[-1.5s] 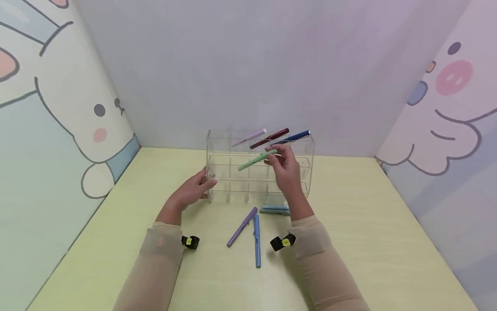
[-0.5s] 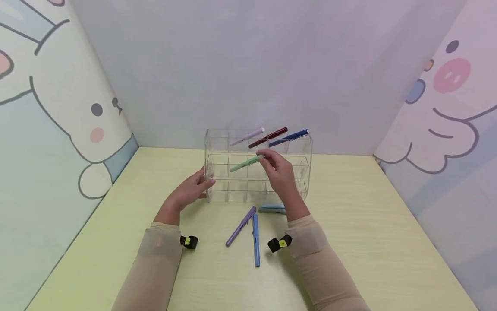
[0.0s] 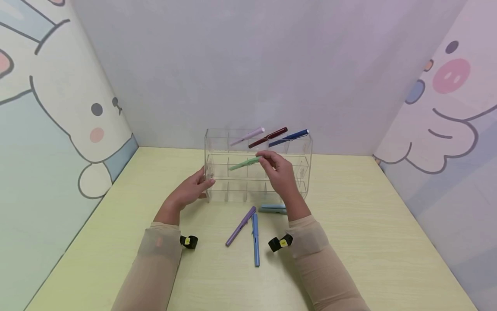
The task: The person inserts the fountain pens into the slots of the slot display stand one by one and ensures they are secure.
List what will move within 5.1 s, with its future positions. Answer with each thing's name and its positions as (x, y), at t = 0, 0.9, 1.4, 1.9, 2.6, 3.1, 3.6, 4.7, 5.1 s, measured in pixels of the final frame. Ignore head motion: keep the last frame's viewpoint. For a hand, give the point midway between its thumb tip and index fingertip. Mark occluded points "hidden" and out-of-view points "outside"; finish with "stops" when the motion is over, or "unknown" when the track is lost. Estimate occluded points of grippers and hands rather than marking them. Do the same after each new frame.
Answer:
gray-green fountain pen: (278, 211) (278, 211) (278, 211) (278, 211) (280, 212) (280, 205) (281, 199) (294, 181) (296, 164)
right hand: (258, 156) (288, 143) (313, 168) (302, 211) (302, 222) (296, 207) (295, 194) (309, 169) (311, 155)

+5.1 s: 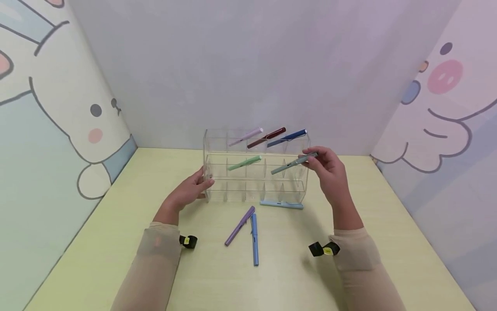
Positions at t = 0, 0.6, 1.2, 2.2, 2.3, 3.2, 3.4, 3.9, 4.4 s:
gray-green fountain pen: (294, 163) (280, 158) (268, 162) stops
right hand: (310, 155) (293, 149) (280, 157) (276, 157) (278, 155) (316, 189) (308, 205) (299, 213) (302, 214)

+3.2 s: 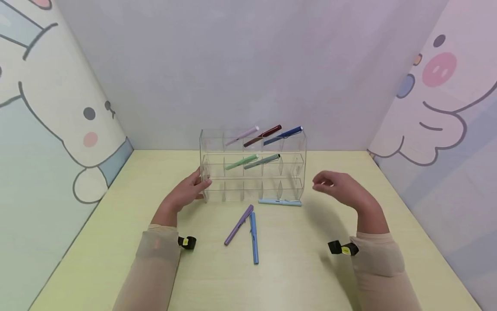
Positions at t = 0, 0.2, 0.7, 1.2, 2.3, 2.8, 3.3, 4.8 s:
pale blue fountain pen: (280, 202) (280, 202) (280, 202) (282, 205) (294, 181) (310, 165) (304, 149) (281, 161)
right hand: (314, 186) (306, 202) (298, 211) (300, 211) (307, 170) (326, 153) (323, 139) (297, 154)

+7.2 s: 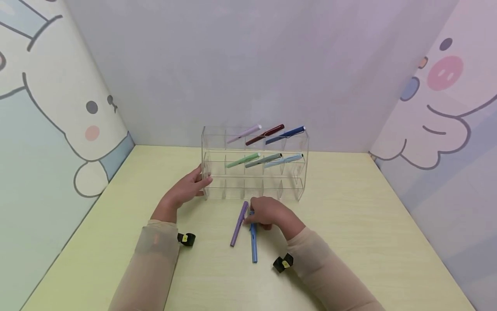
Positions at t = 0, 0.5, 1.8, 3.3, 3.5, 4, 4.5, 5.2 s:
medium blue fountain pen: (254, 237) (259, 240) (261, 175) (247, 185) (245, 186) stops
right hand: (250, 223) (253, 220) (271, 163) (254, 181) (253, 183) (251, 185) (249, 187) (261, 173)

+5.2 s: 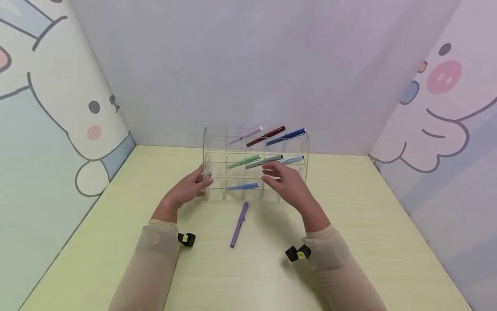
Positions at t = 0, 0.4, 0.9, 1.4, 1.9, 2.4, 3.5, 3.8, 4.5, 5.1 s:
purple fountain pen: (239, 225) (239, 225) (239, 225) (237, 223) (236, 223) (236, 213) (285, 176) (279, 180) (265, 187) (263, 187)
right hand: (261, 174) (254, 184) (240, 219) (250, 219) (250, 218) (248, 205) (302, 170) (293, 175) (277, 186) (272, 189)

